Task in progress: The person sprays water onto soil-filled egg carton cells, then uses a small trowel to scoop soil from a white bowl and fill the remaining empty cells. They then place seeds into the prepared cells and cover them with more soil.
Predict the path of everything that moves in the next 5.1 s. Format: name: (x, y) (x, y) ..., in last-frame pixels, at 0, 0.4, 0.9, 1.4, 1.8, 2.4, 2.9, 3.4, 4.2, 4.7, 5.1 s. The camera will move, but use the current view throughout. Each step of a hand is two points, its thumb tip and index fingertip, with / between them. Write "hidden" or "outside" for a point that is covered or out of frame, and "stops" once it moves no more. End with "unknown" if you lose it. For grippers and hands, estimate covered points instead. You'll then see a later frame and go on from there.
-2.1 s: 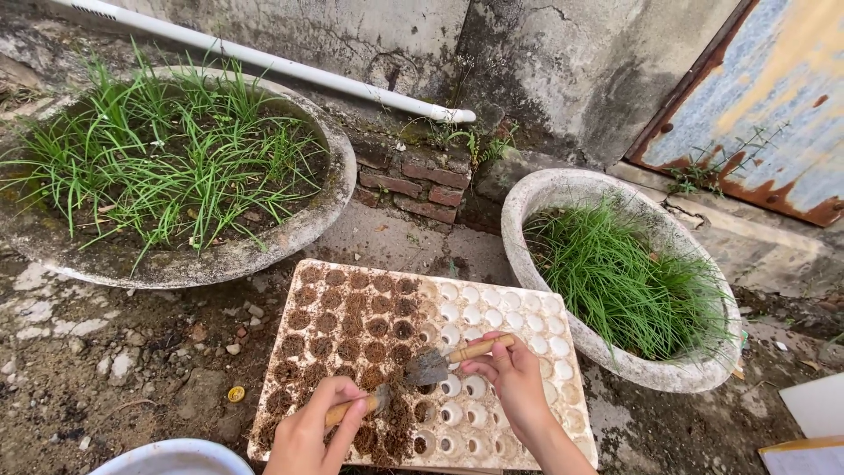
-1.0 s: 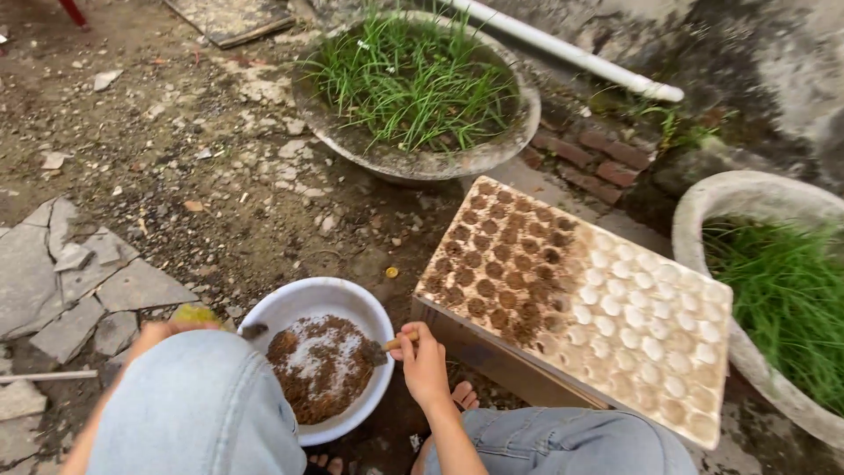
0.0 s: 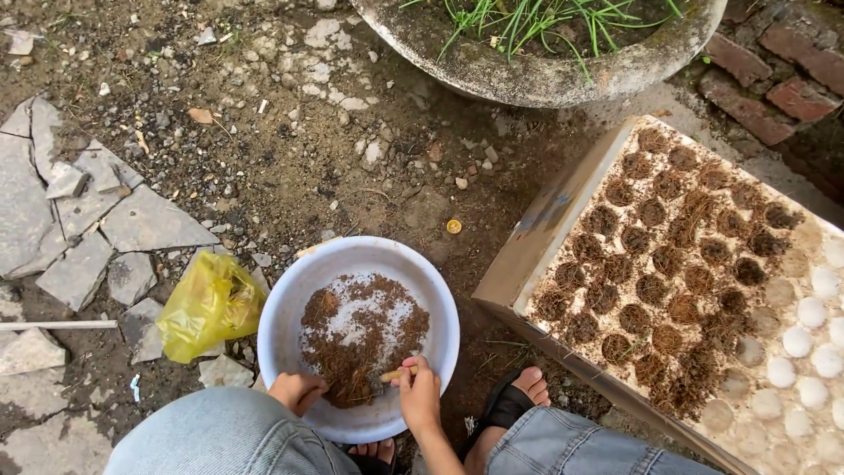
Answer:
small wide-blade trowel with wooden handle: (388, 377) (380, 382) (377, 372) (385, 340) (434, 338) (836, 330) (843, 337) outside outside outside outside
small narrow-blade trowel with wooden handle: (314, 389) (310, 396) (294, 370) (215, 326) (96, 328) outside (820, 296) (774, 279) (783, 272) (782, 280) (788, 251)
left hand: (320, 393)/(325, 392) (315, 400)/(322, 396) (287, 380)/(292, 370) (199, 346)/(206, 330) (45, 369)/(80, 325) outside (836, 306)/(820, 314) (782, 284)/(776, 290) (802, 279)/(788, 286) (801, 288)/(789, 290) (791, 255)/(795, 248)
right hand: (404, 374)/(400, 362) (403, 374)/(401, 365) (408, 363)/(406, 356) (426, 335)/(421, 323) (497, 330)/(487, 312) outside outside outside outside outside outside

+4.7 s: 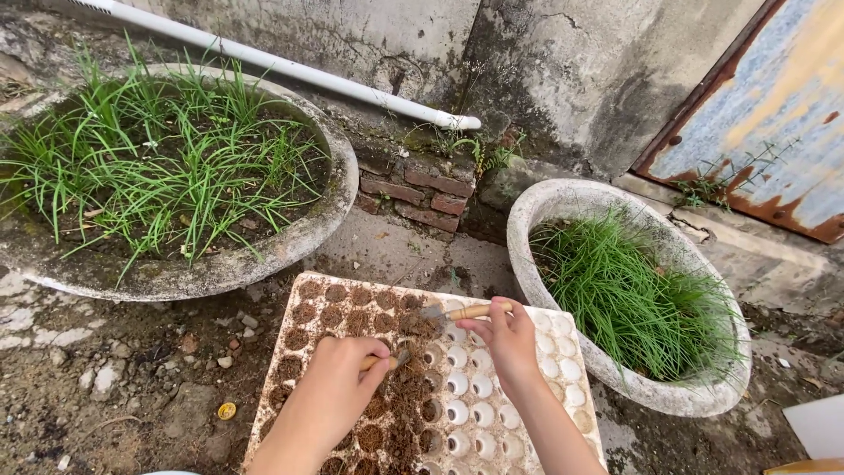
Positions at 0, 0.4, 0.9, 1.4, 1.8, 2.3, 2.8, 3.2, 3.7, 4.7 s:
small wide-blade trowel with wooden handle: (459, 313) (453, 302) (460, 296) (474, 300) (463, 316) (465, 312) (468, 314) (466, 304) (467, 312) (468, 301)
small narrow-blade trowel with wooden handle: (382, 362) (385, 337) (381, 347) (367, 355) (363, 359) (367, 346) (384, 359) (384, 353) (376, 349) (380, 358)
left hand: (390, 364)/(393, 364) (384, 341)/(390, 331) (383, 349)/(391, 340) (368, 359)/(374, 361) (364, 364)/(371, 357) (367, 352)/(374, 342) (382, 362)/(393, 354) (384, 362)/(390, 354) (374, 357)/(382, 345) (380, 369)/(391, 355)
right hand: (497, 301)/(489, 300) (487, 291)/(482, 285) (483, 281)/(478, 288) (508, 292)/(505, 286) (493, 306)/(490, 299) (498, 302)/(495, 295) (503, 302)/(499, 295) (501, 298)/(498, 293) (501, 297)/(495, 290) (506, 293)/(503, 285)

